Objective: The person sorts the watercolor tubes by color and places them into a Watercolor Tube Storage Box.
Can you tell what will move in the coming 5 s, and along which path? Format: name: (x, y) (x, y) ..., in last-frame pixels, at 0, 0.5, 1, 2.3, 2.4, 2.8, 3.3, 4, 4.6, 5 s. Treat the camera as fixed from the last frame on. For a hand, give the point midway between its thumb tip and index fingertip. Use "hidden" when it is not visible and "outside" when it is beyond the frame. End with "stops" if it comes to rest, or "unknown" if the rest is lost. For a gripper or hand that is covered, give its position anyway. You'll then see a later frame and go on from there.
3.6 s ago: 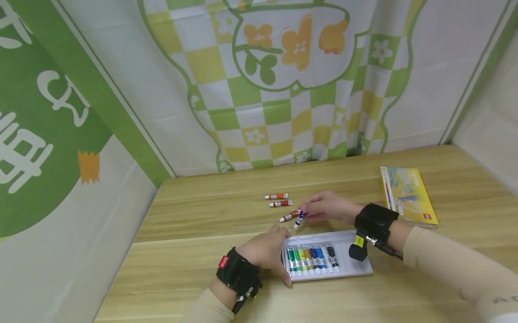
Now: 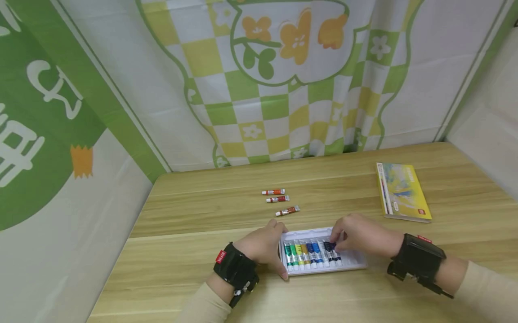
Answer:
brown watercolor tube: (287, 211) (287, 211) (287, 211) (285, 211) (286, 210) (293, 210) (300, 211) (330, 223) (343, 250) (342, 250)
right hand: (324, 246) (323, 237) (305, 213) (283, 211) (284, 210) (289, 209) (297, 208) (314, 209) (321, 236) (324, 239)

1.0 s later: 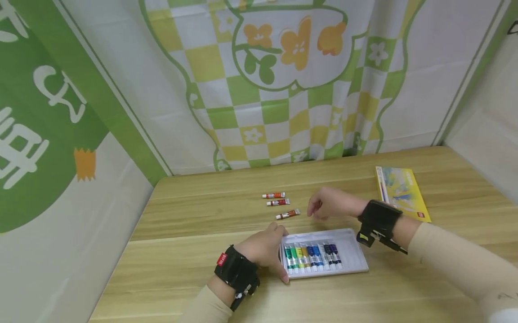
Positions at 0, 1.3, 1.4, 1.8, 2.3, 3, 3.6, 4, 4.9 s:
brown watercolor tube: (287, 214) (286, 214) (287, 213) (293, 212) (300, 214) (330, 226) (343, 252) stops
right hand: (305, 216) (283, 213) (285, 213) (290, 212) (297, 210) (314, 212) (322, 238) (324, 241) (331, 251)

